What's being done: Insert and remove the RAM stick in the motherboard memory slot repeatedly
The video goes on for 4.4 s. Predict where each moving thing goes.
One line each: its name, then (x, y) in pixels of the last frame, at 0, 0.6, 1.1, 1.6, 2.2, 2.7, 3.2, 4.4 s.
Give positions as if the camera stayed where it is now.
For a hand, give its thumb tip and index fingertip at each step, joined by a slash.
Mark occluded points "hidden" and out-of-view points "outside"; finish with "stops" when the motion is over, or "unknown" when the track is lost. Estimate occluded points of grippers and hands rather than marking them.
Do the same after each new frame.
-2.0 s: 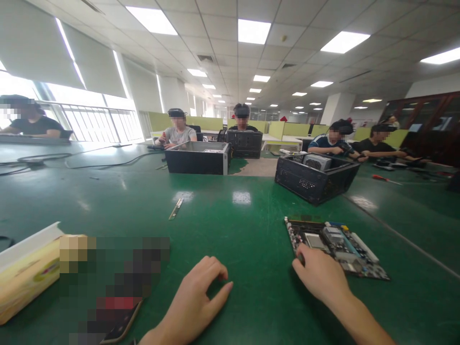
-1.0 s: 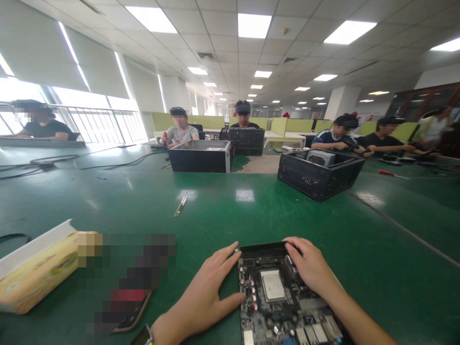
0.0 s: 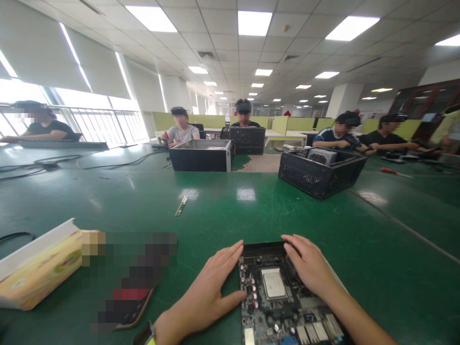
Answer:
black motherboard: (289, 293) (290, 293) (290, 294) (295, 290) (322, 228) (287, 313) (287, 313) (286, 306)
green RAM stick: (264, 244) (265, 242) (265, 244) (264, 243) (296, 210) (296, 210) (259, 261) (259, 264)
left hand: (244, 296)/(246, 248) (243, 296)/(246, 251) (243, 296)/(248, 252) (241, 292)/(245, 253) (231, 276)/(238, 251) (238, 289)/(243, 273) (235, 289)/(240, 274) (232, 282)/(240, 280)
right hand: (288, 244)/(282, 238) (289, 243)/(284, 233) (289, 244)/(286, 232) outside/(250, 314) (305, 249)/(305, 252) (291, 249)/(286, 241) (286, 254)/(279, 254) outside

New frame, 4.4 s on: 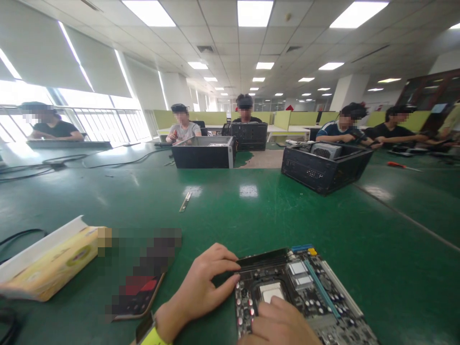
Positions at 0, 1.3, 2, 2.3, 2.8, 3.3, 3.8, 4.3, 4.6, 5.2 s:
black motherboard: (290, 299) (337, 230) (296, 291) (294, 294) (295, 295) (295, 295) (293, 295) (295, 291) (333, 230) (288, 299)
green RAM stick: (262, 258) (309, 209) (271, 243) (268, 245) stops
left hand: (237, 276)/(244, 274) (227, 261)/(233, 252) (245, 292)/(247, 252) (248, 297)/(248, 251) (249, 300)/(250, 252) (249, 301)/(251, 255) (250, 300)/(252, 258) (231, 262)/(222, 274) (228, 260)/(219, 272) (239, 279)/(245, 260)
right hand: outside (307, 246)/(306, 249) (290, 247)/(288, 249) (288, 248)/(286, 254) (291, 243)/(286, 251) (292, 243)/(290, 252) (294, 242)/(295, 252) (235, 340)/(252, 342) (302, 249)/(303, 256) (291, 248)/(289, 240)

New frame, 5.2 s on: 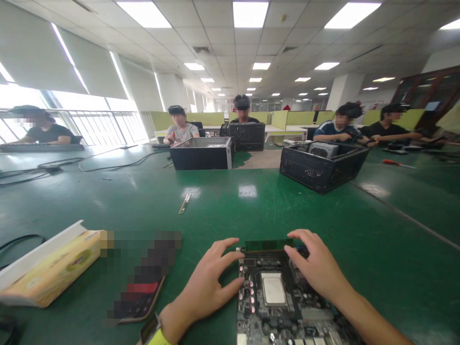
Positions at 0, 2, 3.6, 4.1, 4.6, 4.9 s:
black motherboard: (289, 297) (303, 283) hidden (299, 285) (294, 309) (294, 313)
green RAM stick: (268, 245) (274, 241) (274, 241) (281, 240) (265, 257) (263, 261)
left hand: (240, 278)/(246, 259) (226, 263)/(232, 256) (227, 262)/(232, 256) (234, 270)/(237, 261) (243, 285)/(248, 269) (245, 291)/(251, 270)
right hand: (291, 247)/(289, 238) (266, 289)/(269, 293) unknown

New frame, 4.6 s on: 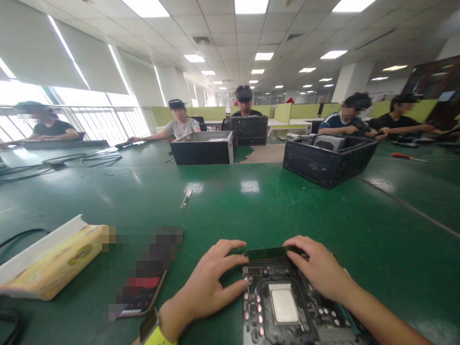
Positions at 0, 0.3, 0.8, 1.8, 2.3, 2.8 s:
black motherboard: (298, 307) (298, 311) (298, 312) (298, 312) (306, 297) (312, 285)
left hand: (245, 281)/(250, 265) (247, 288)/(253, 266) (245, 289)/(251, 267) (241, 281)/(249, 266) (234, 265)/(241, 258) (230, 263)/(237, 257)

